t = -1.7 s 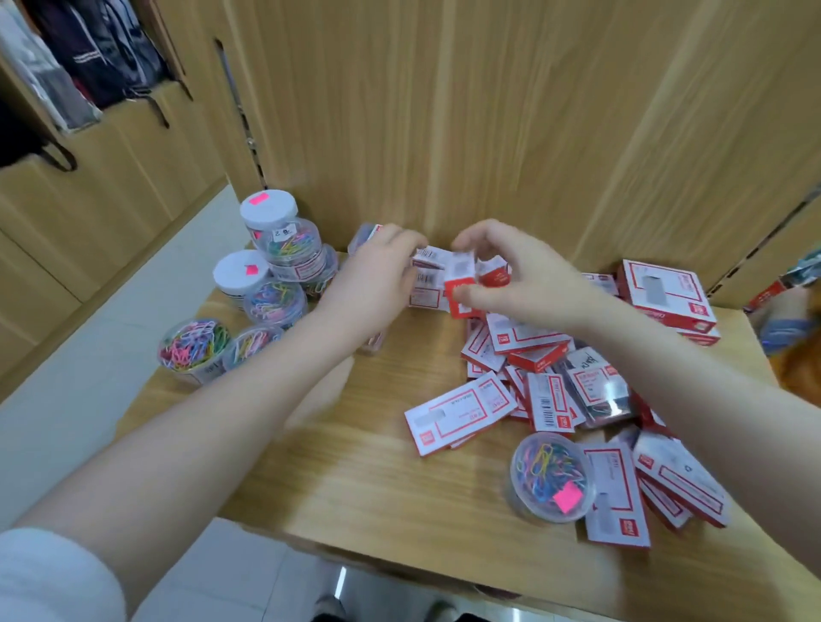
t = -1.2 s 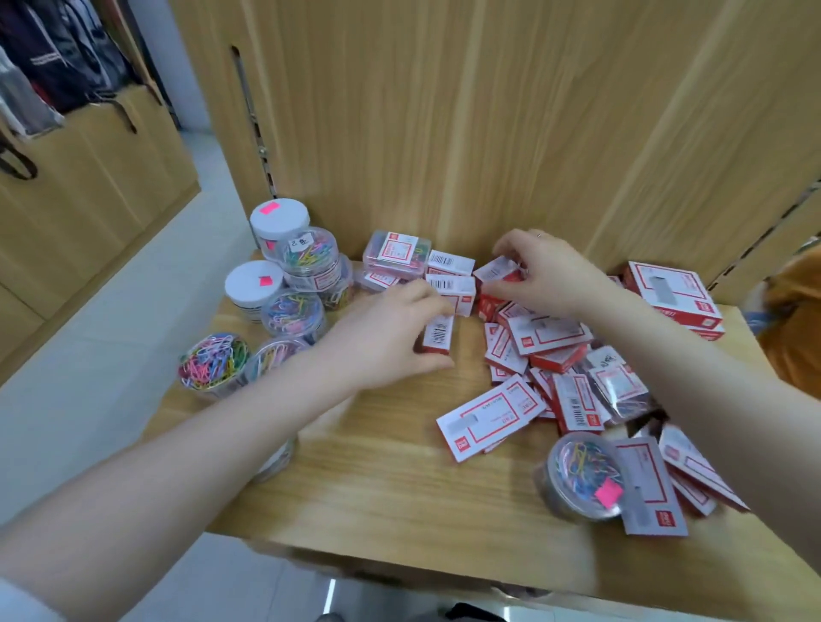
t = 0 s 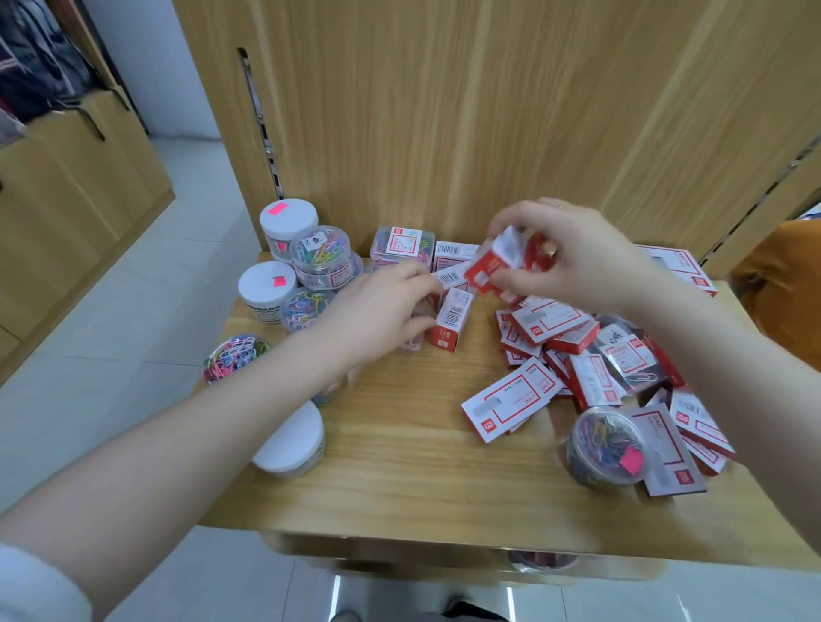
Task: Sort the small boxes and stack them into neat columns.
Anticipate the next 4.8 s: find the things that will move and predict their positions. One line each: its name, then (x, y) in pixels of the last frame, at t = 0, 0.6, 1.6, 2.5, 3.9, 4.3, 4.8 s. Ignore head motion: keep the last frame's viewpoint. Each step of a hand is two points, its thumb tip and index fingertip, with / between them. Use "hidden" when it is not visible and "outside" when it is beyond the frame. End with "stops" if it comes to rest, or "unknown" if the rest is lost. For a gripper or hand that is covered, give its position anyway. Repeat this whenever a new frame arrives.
round clear paper clip tub with pink sticker: (605, 448) (605, 448) (566, 358) (219, 351) (198, 347) stops
chunky red and white box: (496, 260) (464, 369) hidden (466, 391) hidden (464, 377) (464, 377)
flat red and white box: (512, 399) (512, 399) (512, 399) (492, 433) (539, 357) (577, 353) (595, 361)
left hand: (436, 318)/(440, 288) (419, 337)/(435, 319) (583, 427)/(560, 319) (252, 370)/(173, 294) (541, 366)/(547, 355) (578, 351)/(590, 351) (620, 385)/(589, 343)
right hand: (483, 277)/(487, 238) (432, 389)/(416, 335) (582, 411)/(562, 302) (447, 425)/(443, 396) (617, 331)/(627, 308) (673, 340)/(679, 321) (653, 374)/(636, 331)

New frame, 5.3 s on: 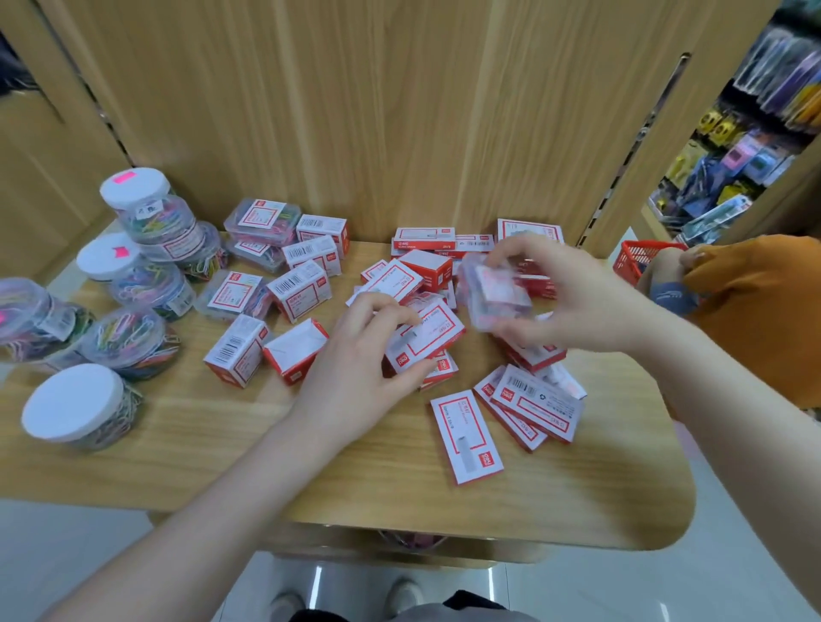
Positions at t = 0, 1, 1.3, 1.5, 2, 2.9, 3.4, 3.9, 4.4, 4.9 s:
clear rectangular clip case: (494, 292) (197, 281) (195, 295) (193, 304) (190, 328) stops
chunky red and white box: (237, 349) (237, 349) (237, 349) (237, 349) (237, 349) (237, 349) (242, 347) (275, 337) (294, 309) (277, 322)
chunky red and white box: (426, 267) (426, 267) (426, 267) (426, 267) (426, 267) (431, 234) (330, 374) (311, 396) (291, 382) (291, 382)
small red staple box: hidden (381, 283) (381, 283) (381, 283) (381, 283) (381, 283) (381, 283) (381, 283) (384, 292) (404, 226)
flat red and white box: (423, 333) (356, 326) (356, 326) (356, 326) (381, 353) (401, 383) (395, 396) stops
left hand: (437, 361)/(419, 321) (218, 279)/(216, 254) (250, 285)/(241, 277) (284, 294)/(282, 280) (372, 378)/(367, 335) (406, 373)/(398, 283) (255, 376)/(248, 326) (244, 397)/(255, 351) (273, 338)/(288, 322) (392, 248)/(401, 214)
right hand: (485, 326)/(484, 269) (394, 304)/(384, 294) (417, 383)/(400, 310) (383, 368)/(386, 300) (390, 349)/(388, 323) (440, 216)/(439, 222) (309, 357)/(328, 326) (282, 433)/(288, 341) (328, 300)/(369, 278) (410, 231)/(399, 234)

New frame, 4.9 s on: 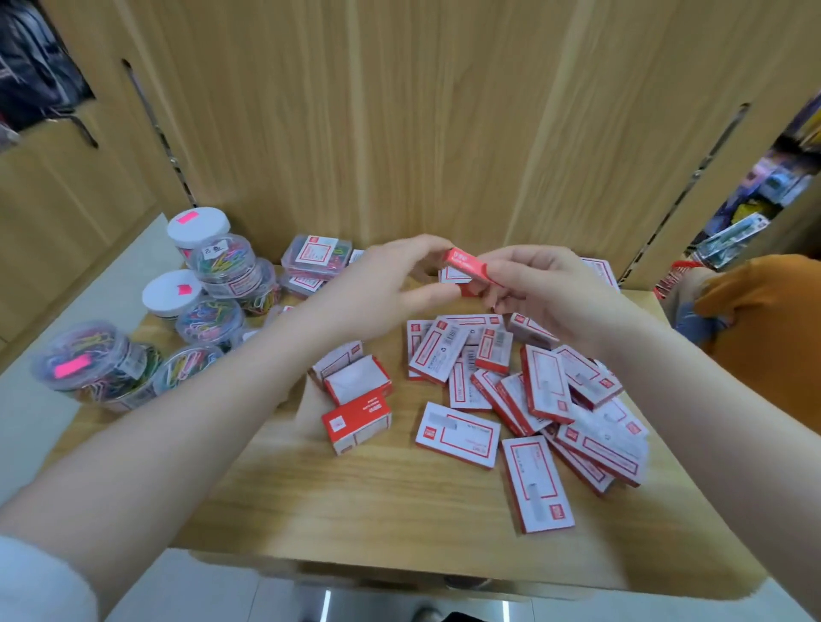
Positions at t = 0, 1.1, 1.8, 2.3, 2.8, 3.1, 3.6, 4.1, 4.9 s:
chunky red and white box: (532, 330) (532, 330) (532, 330) (532, 330) (532, 330) (537, 329) (526, 314) (363, 318) (342, 455)
small red staple box: (467, 267) (453, 265) (411, 240) (432, 265) (433, 275) (417, 272) stops
small thin red and white box: hidden hidden (451, 294) (505, 225) (464, 277) stops
left hand: (457, 289)/(462, 255) (457, 276)/(440, 266) (414, 245)/(417, 219) (428, 260)/(436, 243) (439, 274)/(448, 256) (465, 346)/(457, 320) (472, 338)/(470, 292) (359, 321)/(364, 274) (318, 470)/(340, 427)
right hand: (478, 274)/(464, 276) (424, 302)/(460, 266) (445, 299)/(445, 275) (504, 235)/(499, 205) (528, 247)/(518, 226) (533, 331)/(513, 296) (523, 315)/(509, 277) (416, 364)/(399, 299) (453, 391)/(453, 374)

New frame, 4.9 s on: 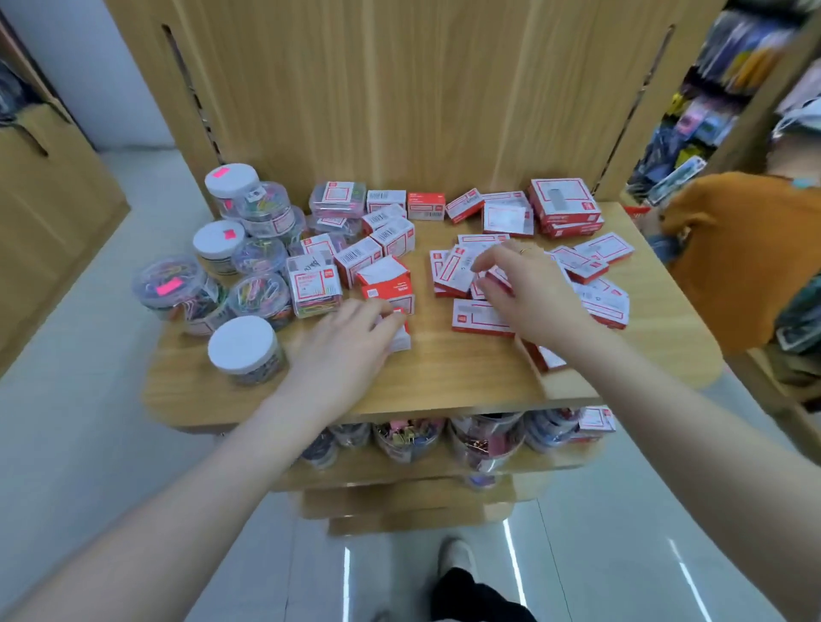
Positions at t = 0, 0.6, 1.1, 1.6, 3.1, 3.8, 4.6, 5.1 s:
flat red and white box: (482, 317) (482, 317) (482, 317) (482, 317) (482, 317) (518, 349) (503, 350) (503, 350)
flat red and white box: (600, 305) (600, 305) (600, 305) (600, 305) (600, 305) (576, 322) (580, 316) (580, 316)
flat red and white box: (543, 279) (541, 276) (539, 222) (535, 208) hidden hidden hidden hidden
flat red and white box: (458, 268) (469, 265) (450, 258) (439, 233) (470, 259) stops
left hand: (377, 359)/(389, 323) (481, 276)/(470, 253) (467, 261)/(448, 242) (460, 216)/(458, 211) (540, 294)/(491, 252) (568, 364)/(506, 269) (448, 216)/(458, 201) (387, 174)/(402, 165)
right hand: (479, 277)/(475, 267) (525, 311)/(527, 243) (528, 232)/(527, 217) (527, 214)/(524, 188) (601, 260)/(605, 261) (588, 274)/(603, 261) (498, 201)/(481, 194) (461, 214)/(456, 208)

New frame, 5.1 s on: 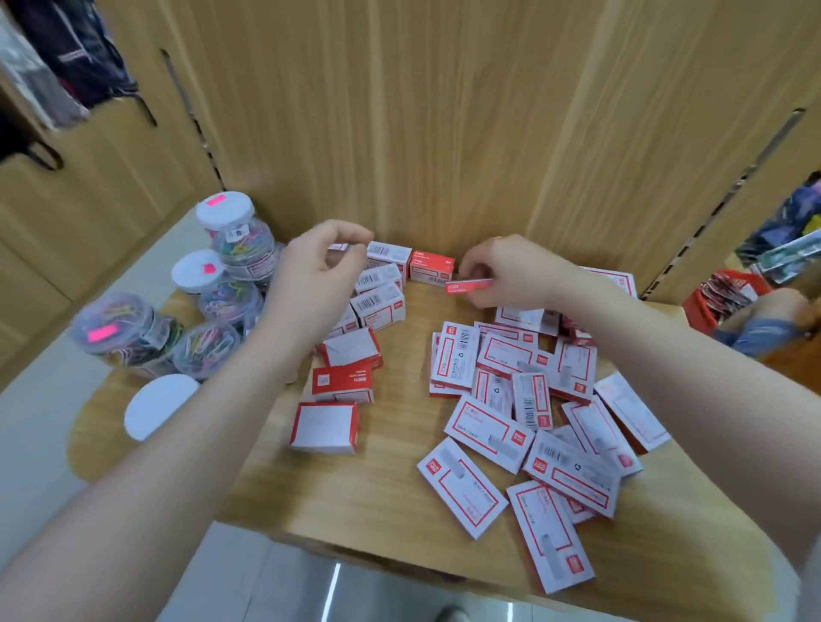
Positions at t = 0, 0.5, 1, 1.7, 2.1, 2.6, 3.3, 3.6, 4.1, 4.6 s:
small thin red and white box: (470, 285) (415, 278) (415, 278) (415, 278) (415, 278) (415, 278) hidden hidden hidden hidden
large red and white box: (612, 282) (612, 282) (612, 282) (612, 282) (612, 282) (612, 282) (612, 282) (612, 282) (612, 282) (578, 282)
flat red and white box: (462, 486) (462, 486) (462, 486) (462, 486) (462, 486) (462, 486) (462, 486) (462, 486) (487, 494) (498, 514)
flat red and white box: (455, 354) (455, 354) (456, 355) (456, 334) (456, 337) (445, 367) hidden hidden hidden hidden
bunch of flat red and white boxes: hidden hidden (516, 282) (520, 248) (512, 287) stops
small thin red and white box: (532, 400) (532, 400) (532, 400) (532, 400) (532, 400) (490, 277) (417, 330) stops
left hand: (365, 245)/(381, 239) (363, 255)/(385, 255) (451, 392)/(473, 313) (457, 366)/(466, 290) (452, 372)/(476, 291) (445, 412)/(477, 318) (407, 404)/(405, 385) (421, 413)/(433, 400) (519, 463)/(482, 379) (558, 452)/(522, 351)
right hand: (464, 291)/(463, 280) (482, 282)/(472, 273) (522, 330)/(516, 277) (526, 238)/(528, 222) (530, 362)/(513, 337) (495, 273)/(491, 261) (453, 482)/(457, 384) (475, 449)/(498, 366) (579, 413)/(612, 381) (551, 315)/(551, 275)

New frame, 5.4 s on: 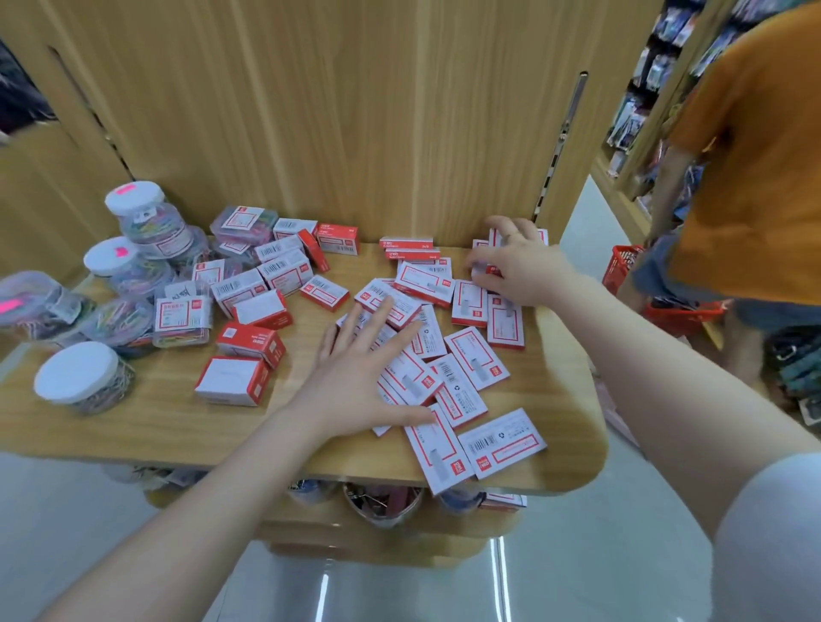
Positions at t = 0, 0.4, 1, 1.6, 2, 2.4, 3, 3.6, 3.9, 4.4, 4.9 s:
chunky red and white box: (232, 381) (232, 381) (232, 381) (232, 381) (232, 381) (232, 381) (232, 381) (232, 381) (232, 381) (232, 381) (256, 373)
large red and white box: (517, 241) (538, 252) stops
flat red and white box: (437, 449) (437, 449) (437, 449) (437, 449) (437, 449) (437, 449) (437, 449) (437, 449) (437, 449) (437, 449) (421, 428)
flat red and white box: hidden hidden (406, 398) (389, 387) stops
flat red and white box: (502, 442) (502, 442) (483, 403) (495, 421) (495, 421) (495, 421) (495, 421) (495, 421) hidden hidden hidden
small thin red and white box: (325, 291) (325, 291) (325, 291) (325, 291) (326, 285) (328, 279) (371, 281) stops
left hand: (433, 418)/(423, 314) (443, 406)/(434, 307) (426, 366)/(420, 302) (389, 228)/(377, 224) (356, 225)/(367, 213) (282, 242)/(306, 225) (346, 249)/(350, 242) (278, 233)/(295, 222) (261, 282)/(275, 257) (266, 316)/(283, 293) (244, 385)/(261, 344)
right hand: (473, 275)/(469, 266) (476, 329)/(460, 258) (481, 456)/(461, 338) (420, 289)/(438, 247) (378, 263)/(389, 216) (305, 281)/(323, 222) (408, 251)/(403, 239) (321, 319)/(324, 255) (328, 317)/(334, 271) (374, 347)/(396, 312) (394, 386)/(427, 341)

